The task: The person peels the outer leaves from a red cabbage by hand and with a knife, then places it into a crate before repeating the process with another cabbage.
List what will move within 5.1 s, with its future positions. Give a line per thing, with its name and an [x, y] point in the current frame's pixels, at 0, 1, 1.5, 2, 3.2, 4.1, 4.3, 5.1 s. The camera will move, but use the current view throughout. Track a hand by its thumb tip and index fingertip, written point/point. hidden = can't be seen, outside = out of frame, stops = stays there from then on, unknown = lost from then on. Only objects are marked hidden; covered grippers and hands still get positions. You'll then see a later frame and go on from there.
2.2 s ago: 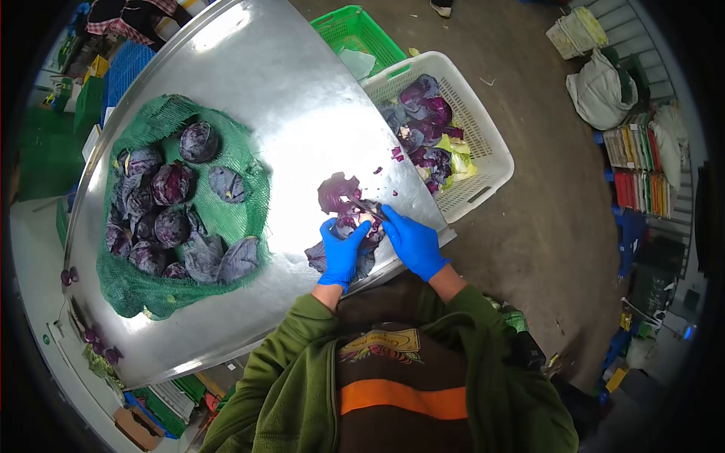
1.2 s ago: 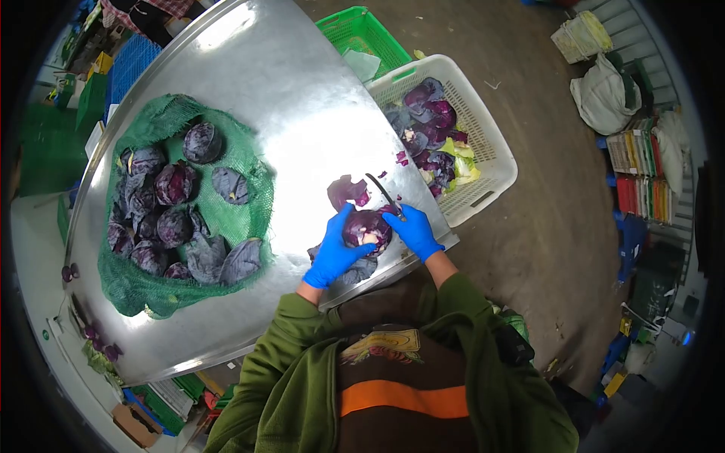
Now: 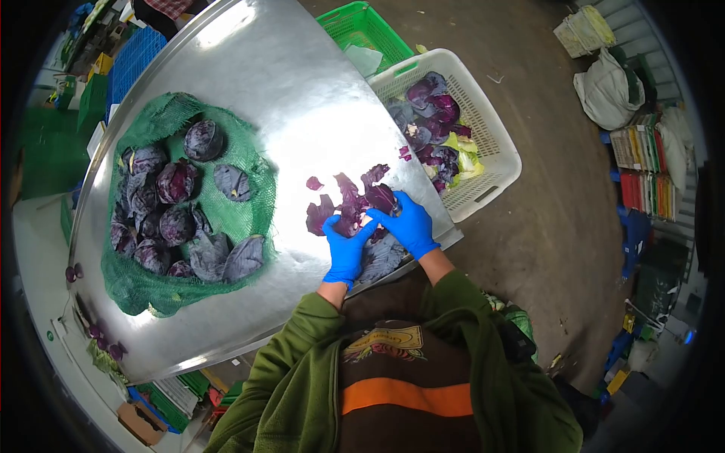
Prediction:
red cabbage: [357, 223] [361, 221] [360, 217] [362, 217] [361, 227] [365, 240] [358, 241] [369, 231]
small curved knife: [389, 203] [371, 191] [375, 206] [379, 202] [369, 201] [385, 169] [373, 194] [371, 201]
left hand: [370, 224]/[342, 215] [378, 226]/[350, 200] [378, 224]/[350, 202] [380, 227]/[351, 202] [377, 243]/[358, 213] [371, 262]/[366, 227] [370, 262]/[344, 231] [358, 214]/[363, 219]
right hand: [372, 210]/[389, 195] [377, 209]/[382, 195] [389, 221]/[388, 201] [382, 212]/[387, 196] [371, 226]/[377, 197] [376, 188]/[393, 183] [367, 215]/[381, 196] [372, 235]/[385, 219]

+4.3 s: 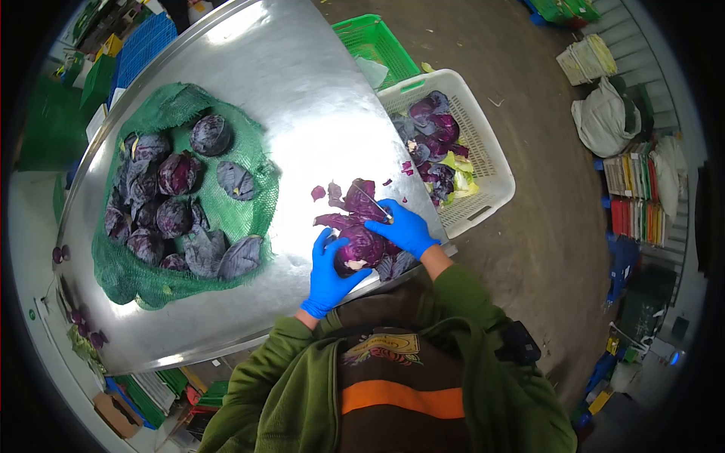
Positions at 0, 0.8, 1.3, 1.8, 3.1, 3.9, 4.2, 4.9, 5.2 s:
red cabbage: [358, 248] [368, 239] [365, 239] [361, 244] [350, 234] [349, 233] [352, 235] [337, 233] [335, 230]
small curved knife: [375, 204] [373, 210] [383, 208] [386, 209] [370, 243] [375, 209] [376, 211] [374, 217] [373, 219]
bunch of purple cabbage leaves: [364, 207] [364, 207] [364, 207] [364, 207] [364, 207] [364, 207] [364, 207] [409, 179] [431, 136]
left hand: [369, 270]/[346, 238] [359, 222]/[363, 228] [350, 216]/[361, 223] [353, 222]/[350, 235] [334, 218]/[352, 220] [360, 227]/[336, 226] [365, 231]/[334, 229] [306, 228]/[333, 221] [304, 223]/[335, 219]
right hand: [368, 224]/[381, 207] [371, 244]/[384, 229] [379, 235]/[384, 228] [375, 230]/[381, 228] [388, 258]/[392, 254] [366, 240]/[377, 227] [371, 241]/[381, 231] [418, 190]/[421, 196] [419, 177]/[421, 170]

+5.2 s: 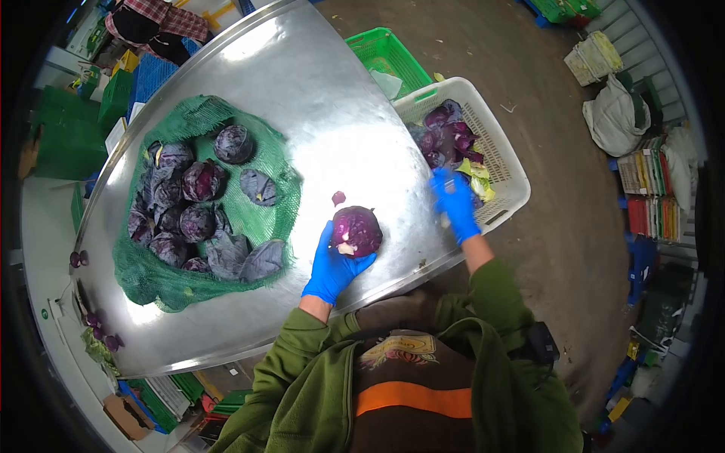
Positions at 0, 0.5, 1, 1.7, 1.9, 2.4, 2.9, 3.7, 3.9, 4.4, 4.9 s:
red cabbage: [356, 231] [370, 239] [368, 235] [355, 239] [357, 241] [366, 241] [354, 248] [352, 231] stops
small curved knife: [392, 221] [390, 225] [379, 233] [361, 220] [369, 213] [390, 196] [376, 210] [377, 239] stops
left hand: [326, 224]/[356, 221] [383, 255]/[349, 222] [381, 252]/[350, 221] [385, 252]/[353, 223] [384, 249]/[357, 225] [380, 260]/[352, 224] [370, 245]/[348, 234] [373, 240]/[348, 216] stops
right hand: [435, 180]/[437, 174] [386, 234]/[388, 220] [393, 245]/[394, 228] [380, 234]/[383, 218] [382, 232]/[384, 220] [401, 209]/[405, 202] [379, 236]/[377, 226] [397, 252]/[399, 251] [398, 249]/[401, 248] [397, 251]/[400, 253] [399, 253]/[401, 255]

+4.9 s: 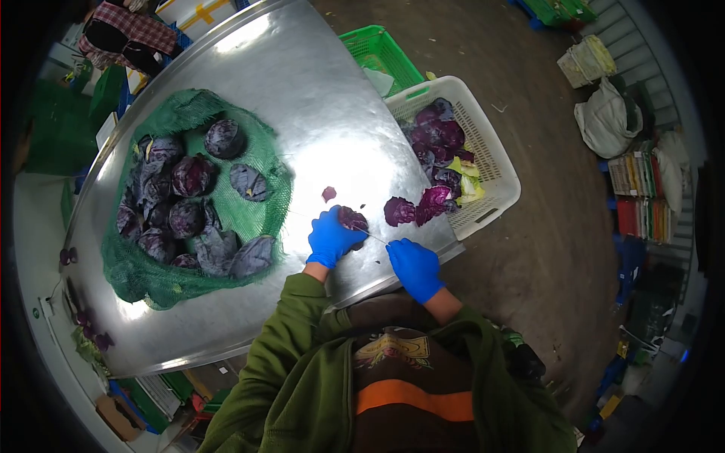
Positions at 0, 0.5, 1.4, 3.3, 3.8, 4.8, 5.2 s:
red cabbage: [349, 226] [352, 229] [337, 241] [170, 344] [106, 338] stops
red cabbage: [215, 250] [215, 250] [215, 250] [215, 250] [218, 249] [344, 252] [355, 233]
small curved knife: [372, 236] [362, 211] [393, 194] [354, 230] [348, 227] hidden hidden
left hand: [364, 235]/[343, 213] [367, 242]/[344, 212] [342, 255]/[330, 219] [172, 334]/[172, 323] [216, 233]/[217, 222] [360, 267]/[333, 233] [367, 246]/[340, 221]
right hand: [390, 250]/[392, 251] [372, 225]/[378, 211] [391, 221]/[394, 221] [357, 250]/[362, 250] [350, 251]/[352, 248] [407, 195]/[416, 195] [410, 220]/[408, 209]

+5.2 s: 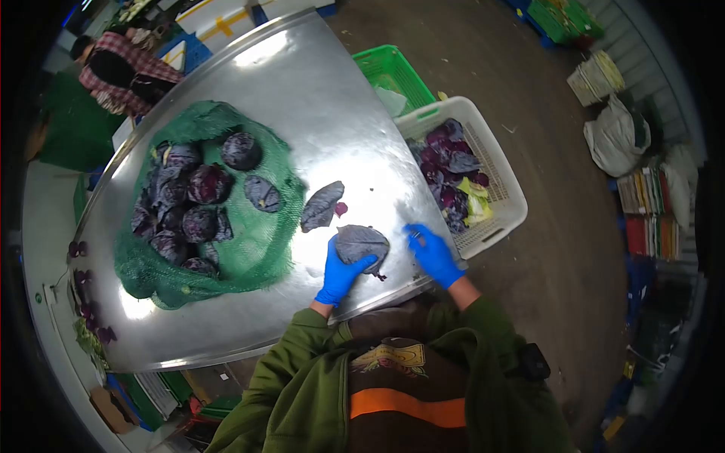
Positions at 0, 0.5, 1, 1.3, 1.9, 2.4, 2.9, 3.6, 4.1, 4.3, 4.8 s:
red cabbage: [360, 247] [351, 241] [354, 239] [353, 238] [347, 253] [371, 250] [369, 239] [374, 243] [358, 234] stops
small curved knife: hidden [378, 243] [362, 237] [373, 232] [371, 233] [404, 199] [400, 205] [395, 214] [446, 188] [423, 197] [360, 222]
bunch of purple and grey cabbage leaves: hidden hidden hidden hidden hidden [390, 213] [379, 199] [379, 199] [410, 157] stops
left hand: [371, 259]/[347, 235] [351, 238]/[327, 226] [365, 254]/[338, 226] [365, 251]/[339, 225] [346, 257]/[325, 243] [375, 265]/[369, 230] [384, 253]/[353, 223] [384, 264]/[354, 227] [371, 253]/[344, 215] [376, 249]/[342, 211] [376, 247]/[346, 211]
right hand: [415, 236]/[413, 226] [387, 255]/[388, 251] [383, 248]/[386, 245] [382, 241]/[383, 238] [376, 251]/[376, 249] [397, 218]/[405, 222] [400, 237]/[400, 227] [391, 229]/[398, 220] [430, 192]/[440, 185] [390, 235]/[391, 222] [374, 237]/[381, 217]

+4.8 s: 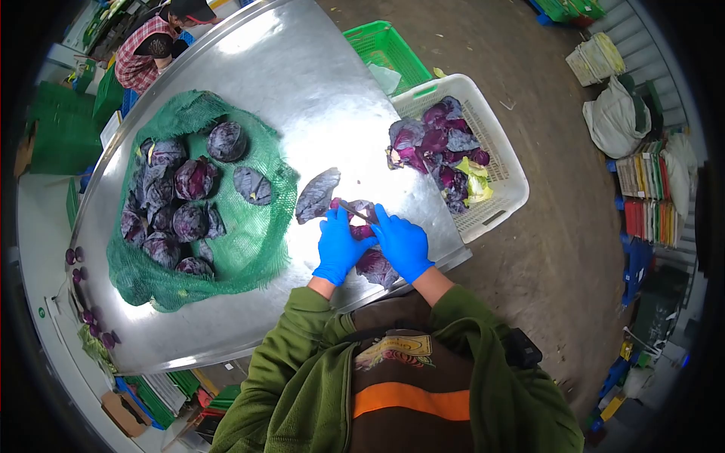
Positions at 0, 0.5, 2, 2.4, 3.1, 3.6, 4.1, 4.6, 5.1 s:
red cabbage: [359, 222] [358, 229] [354, 237] [347, 234] [334, 242] [348, 232] [348, 244] [326, 254] [330, 271]
small curved knife: [359, 214] [376, 191] [407, 199] [373, 214] [375, 211] [378, 209] [373, 214] [437, 174] [337, 229]
left hand: [376, 240]/[343, 202] [371, 247]/[338, 208] [368, 254]/[338, 217] [364, 249]/[332, 220] [344, 236]/[329, 223] [342, 220]/[343, 215] [360, 241]/[326, 232] [293, 248]/[320, 235] [317, 287]/[325, 243]
right hand: [374, 229]/[381, 208] [372, 215]/[378, 210] [387, 224]/[391, 224] [368, 247]/[374, 234] [385, 213]/[387, 216] [363, 240]/[374, 234] [368, 242]/[371, 238] [421, 200]/[428, 186] [343, 257]/[345, 246]

